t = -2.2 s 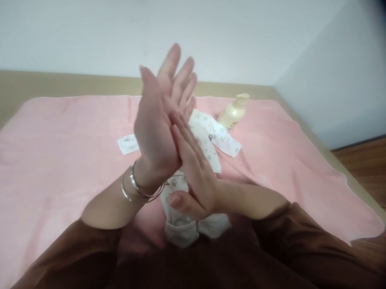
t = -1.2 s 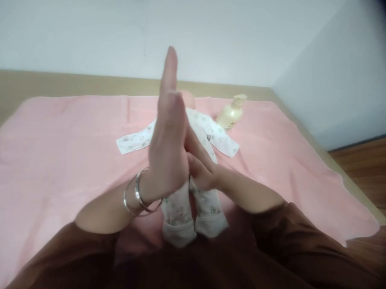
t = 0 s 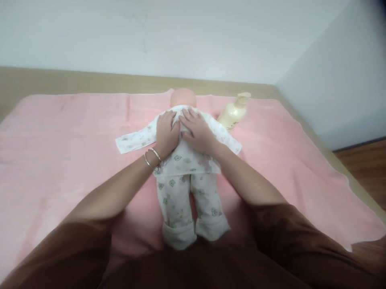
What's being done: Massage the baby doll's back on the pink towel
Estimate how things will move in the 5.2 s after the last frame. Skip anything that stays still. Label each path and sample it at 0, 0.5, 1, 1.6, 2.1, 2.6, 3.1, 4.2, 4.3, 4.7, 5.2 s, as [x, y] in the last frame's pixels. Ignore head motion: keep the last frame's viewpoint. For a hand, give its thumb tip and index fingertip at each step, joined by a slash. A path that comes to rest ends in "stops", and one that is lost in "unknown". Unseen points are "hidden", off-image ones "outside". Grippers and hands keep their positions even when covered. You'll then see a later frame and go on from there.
left hand: [177, 122]/[180, 116] [176, 122]/[179, 115] [175, 123]/[179, 115] [184, 127]/[178, 114] [187, 134]/[185, 118] [178, 126]/[176, 113] [185, 133]/[184, 118] [173, 123]/[177, 112] [171, 121]/[177, 113] [173, 125]/[175, 112] [181, 131]/[181, 115]
right hand: [184, 133]/[178, 118] [182, 134]/[177, 121] [180, 138]/[176, 123] [186, 128]/[184, 116] [189, 122]/[186, 111] [185, 130]/[181, 119] [189, 123]/[193, 110] [185, 132]/[186, 116] [182, 137]/[183, 120] [191, 125]/[193, 112] [192, 128]/[192, 112]

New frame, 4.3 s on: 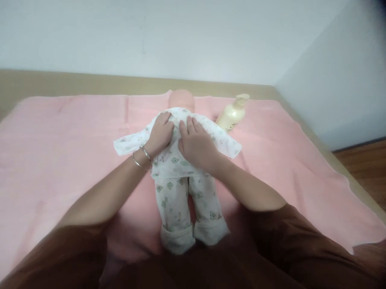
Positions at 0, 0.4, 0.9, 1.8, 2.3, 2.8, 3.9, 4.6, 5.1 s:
left hand: [170, 123]/[175, 114] [172, 126]/[173, 113] [180, 133]/[180, 117] [172, 126]/[172, 112] [182, 131]/[178, 117] [173, 125]/[170, 111] stops
right hand: [181, 139]/[181, 121] [189, 127]/[192, 113] [190, 130]/[190, 114] [180, 139]/[177, 122] [187, 126]/[186, 111] [178, 140]/[177, 123] [185, 128]/[180, 116] [187, 125]/[181, 110] [187, 124]/[183, 106]

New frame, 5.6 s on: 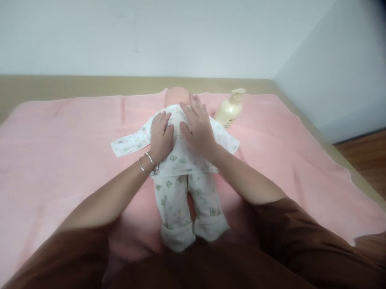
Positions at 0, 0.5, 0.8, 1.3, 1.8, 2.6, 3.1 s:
left hand: [170, 126]/[171, 114] [170, 125]/[172, 114] [162, 115]/[165, 106] [212, 71]/[234, 79] [202, 73]/[221, 80] [108, 54]/[151, 61] [143, 68]/[177, 65]
right hand: [180, 123]/[174, 106] [180, 128]/[174, 116] [200, 109]/[185, 91] [232, 75]/[236, 56] [225, 77]/[216, 87] [223, 91]/[220, 98] [205, 94]/[218, 69]

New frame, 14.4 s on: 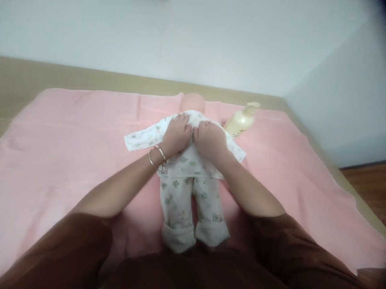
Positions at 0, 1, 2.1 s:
right hand: [196, 128]/[197, 133] [192, 131]/[191, 125] [195, 122]/[195, 112]

